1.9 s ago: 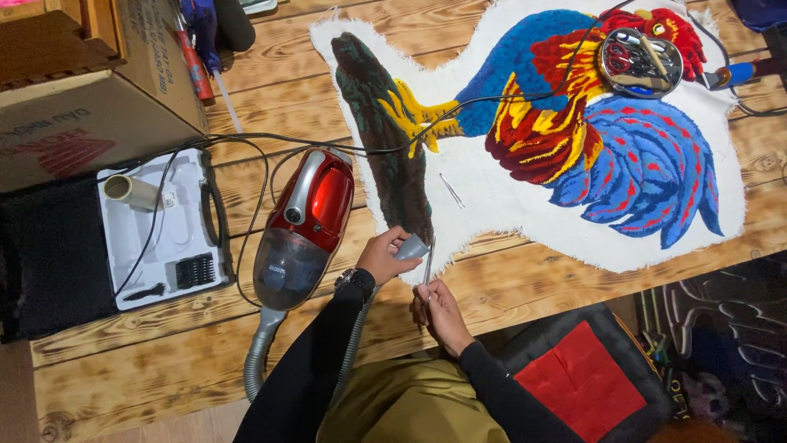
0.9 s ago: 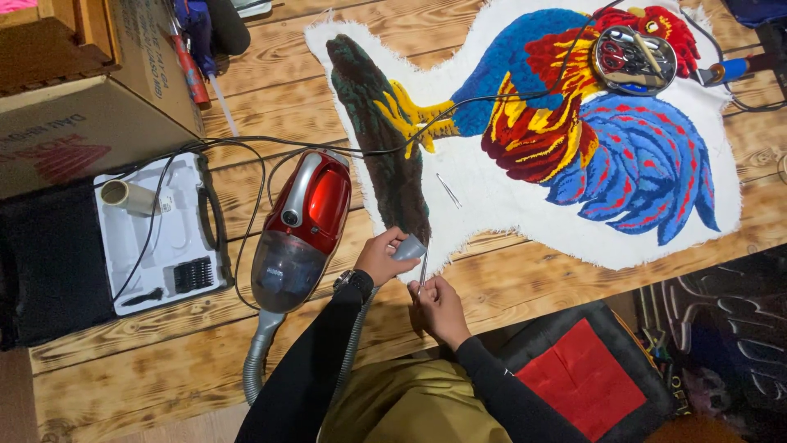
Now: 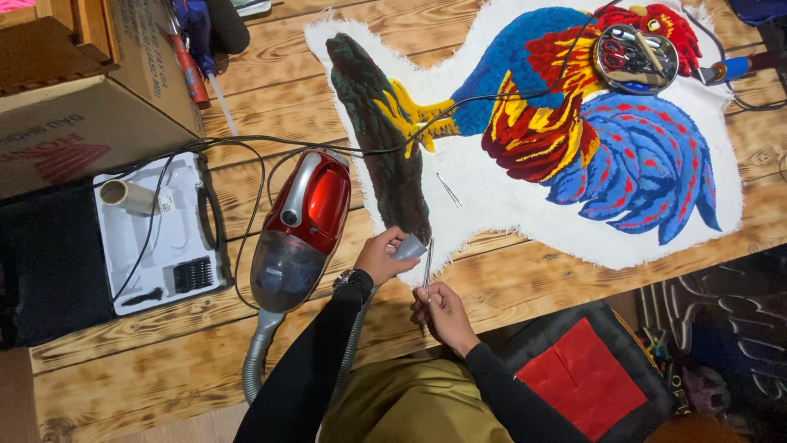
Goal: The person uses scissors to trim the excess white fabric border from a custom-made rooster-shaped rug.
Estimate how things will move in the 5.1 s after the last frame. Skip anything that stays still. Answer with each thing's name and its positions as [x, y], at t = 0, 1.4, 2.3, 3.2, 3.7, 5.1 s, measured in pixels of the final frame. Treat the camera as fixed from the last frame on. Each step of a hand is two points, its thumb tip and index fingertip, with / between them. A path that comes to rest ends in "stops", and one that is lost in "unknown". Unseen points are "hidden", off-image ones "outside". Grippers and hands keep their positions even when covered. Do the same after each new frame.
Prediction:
small metal scissors: [428, 271] [430, 271] [453, 269] [457, 259] [452, 265] [432, 262]
grey vacuum hose nozzle: [409, 247] [410, 247] [432, 233] [389, 264] [419, 225] [410, 242]
left hand: [419, 261]/[406, 243] [419, 261]/[406, 244] [440, 242]/[425, 223] [407, 268]/[379, 252] [430, 234]/[416, 210] [414, 260]/[419, 218]
right hand: [423, 290]/[420, 297] [428, 288]/[429, 300] [451, 287]/[452, 296] [460, 279]/[476, 280] [453, 282]/[457, 284] [428, 279]/[436, 289]

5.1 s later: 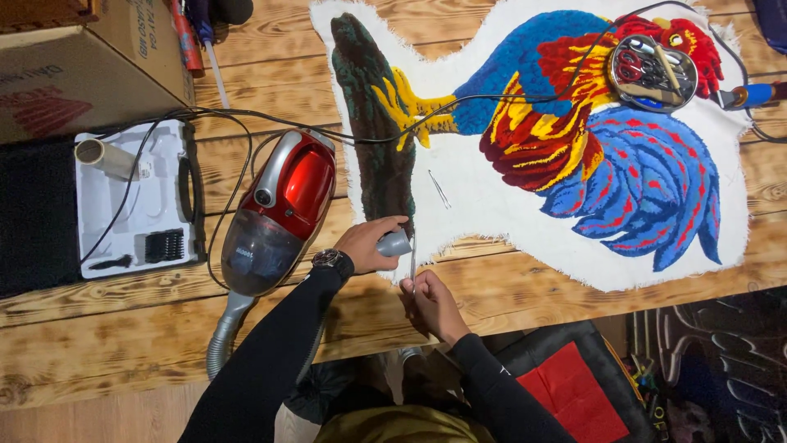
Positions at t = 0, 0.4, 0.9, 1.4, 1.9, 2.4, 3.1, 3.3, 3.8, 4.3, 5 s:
left hand: [395, 262]/[405, 219] [395, 260]/[405, 219] [392, 254]/[391, 230] stops

